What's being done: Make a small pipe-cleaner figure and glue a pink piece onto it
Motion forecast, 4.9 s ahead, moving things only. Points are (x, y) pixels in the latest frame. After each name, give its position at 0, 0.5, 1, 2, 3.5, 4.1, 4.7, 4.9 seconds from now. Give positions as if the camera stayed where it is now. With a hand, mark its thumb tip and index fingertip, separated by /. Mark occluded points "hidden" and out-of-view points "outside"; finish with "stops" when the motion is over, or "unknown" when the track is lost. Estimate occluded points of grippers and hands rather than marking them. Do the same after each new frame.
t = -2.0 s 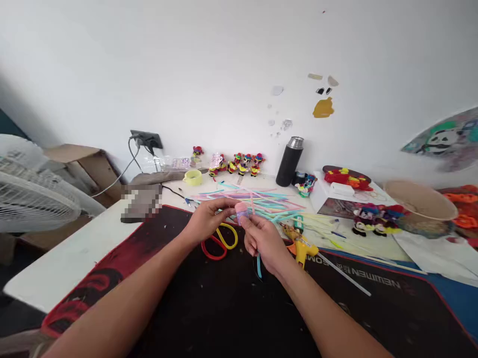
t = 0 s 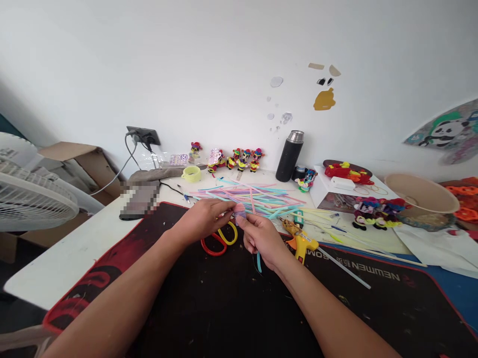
pink, purple and teal pipe-cleaner figure: (240, 213) (240, 214) (240, 214) (239, 214) (239, 221) stops
left hand: (234, 212)/(237, 208) (232, 213)/(238, 209) (232, 212)/(239, 207) (231, 209)/(238, 205) (236, 216)/(233, 215) (236, 216)/(238, 213) (238, 216)/(237, 219) (238, 217)/(234, 219)
right hand: (235, 215)/(239, 227) (234, 215)/(236, 226) (234, 216)/(237, 227) (234, 215)/(241, 229) (233, 228)/(244, 237) (233, 225)/(247, 234) (231, 229)/(244, 237) (231, 229)/(244, 238)

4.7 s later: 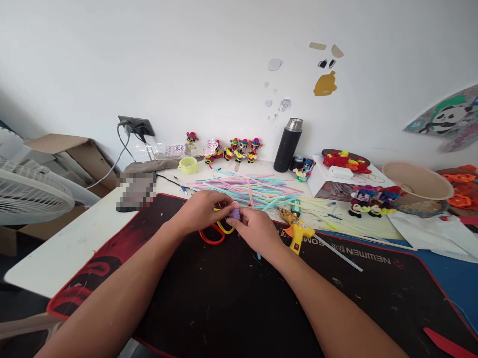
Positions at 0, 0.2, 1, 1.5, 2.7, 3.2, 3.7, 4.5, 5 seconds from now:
pink, purple and teal pipe-cleaner figure: (235, 213) (235, 213) (235, 208) (235, 207) (235, 201) stops
left hand: (235, 206)/(234, 208) (235, 207)/(231, 209) (238, 201)/(237, 206) (237, 201)/(241, 200) (233, 202)/(237, 190) (234, 199)/(239, 191) stops
right hand: (228, 219)/(241, 227) (228, 219)/(241, 227) (229, 212)/(230, 218) (229, 213)/(231, 218) (232, 204)/(231, 214) (243, 196)/(237, 212) stops

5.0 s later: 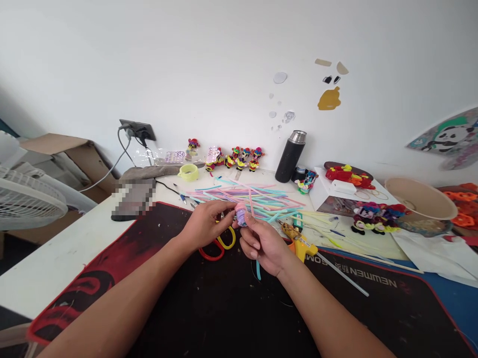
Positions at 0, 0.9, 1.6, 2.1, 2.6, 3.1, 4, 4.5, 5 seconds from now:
left hand: (235, 212)/(242, 207) (235, 213)/(242, 209) (236, 214)/(243, 208) (236, 215)/(241, 210) (237, 205)/(240, 206) (244, 215)/(237, 224) (242, 222)/(241, 216) (237, 210)/(238, 201) (239, 211)/(241, 206)
right hand: (245, 212)/(238, 229) (242, 214)/(237, 230) (242, 216)/(236, 229) (240, 216)/(234, 231) (234, 219)/(235, 229) (228, 229)/(233, 239) (232, 223)/(232, 233) (235, 219)/(232, 230) (239, 216)/(235, 230)

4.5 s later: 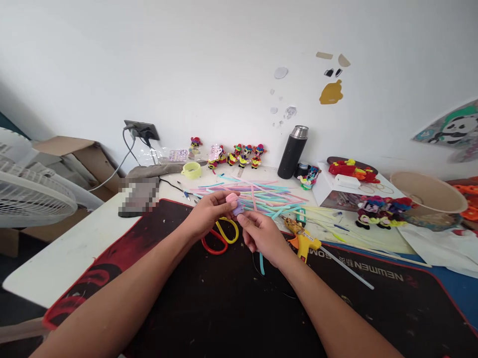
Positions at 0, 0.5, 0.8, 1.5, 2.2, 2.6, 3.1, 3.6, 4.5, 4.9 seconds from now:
left hand: (240, 203)/(240, 196) (241, 204)/(243, 200) (242, 207)/(245, 201) (243, 211)/(248, 200) (240, 204)/(244, 199) (240, 204)/(243, 202) (241, 201)/(245, 204) (242, 202)/(247, 203) stops
right hand: (237, 213)/(235, 224) (241, 210)/(237, 224) (241, 210)/(239, 226) (244, 207)/(239, 225) (249, 204)/(241, 224) (246, 206)/(240, 227) (242, 208)/(238, 228) (241, 209)/(237, 228) (247, 205)/(240, 224) (244, 206)/(238, 224)

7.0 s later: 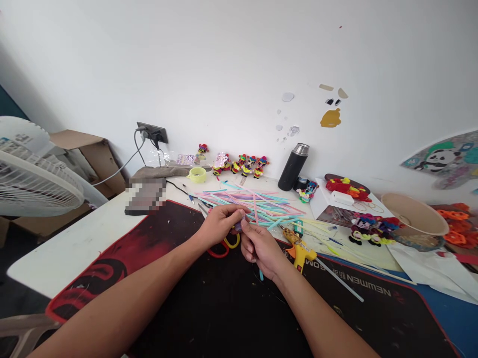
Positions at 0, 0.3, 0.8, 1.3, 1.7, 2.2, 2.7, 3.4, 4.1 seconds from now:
right hand: (242, 218)/(237, 234) (242, 218)/(238, 234) (240, 218)/(245, 241) (240, 219)/(250, 246) (241, 222)/(251, 248) (240, 221)/(250, 249) (249, 213)/(240, 232) (248, 215)/(239, 233) (243, 218)/(238, 237)

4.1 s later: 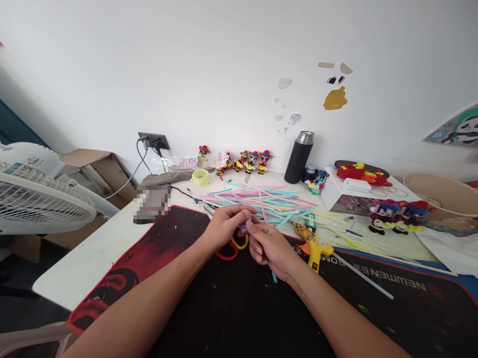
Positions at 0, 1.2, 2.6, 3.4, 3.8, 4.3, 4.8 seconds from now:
pink, purple and teal pipe-cleaner figure: (245, 226) (245, 222) (245, 226) (249, 218) (250, 218) (251, 218) (253, 216)
left hand: (254, 211)/(258, 214) (251, 205)/(259, 208) (254, 212)/(257, 211) (249, 209)/(253, 202) (250, 208)/(250, 204) (248, 208)/(254, 204) (249, 219)/(256, 202)
right hand: (248, 217)/(245, 237) (247, 219)/(244, 237) (248, 219)/(245, 239) (254, 215)/(244, 232) (257, 212)/(256, 236) (257, 214)/(247, 229) (260, 212)/(252, 230)

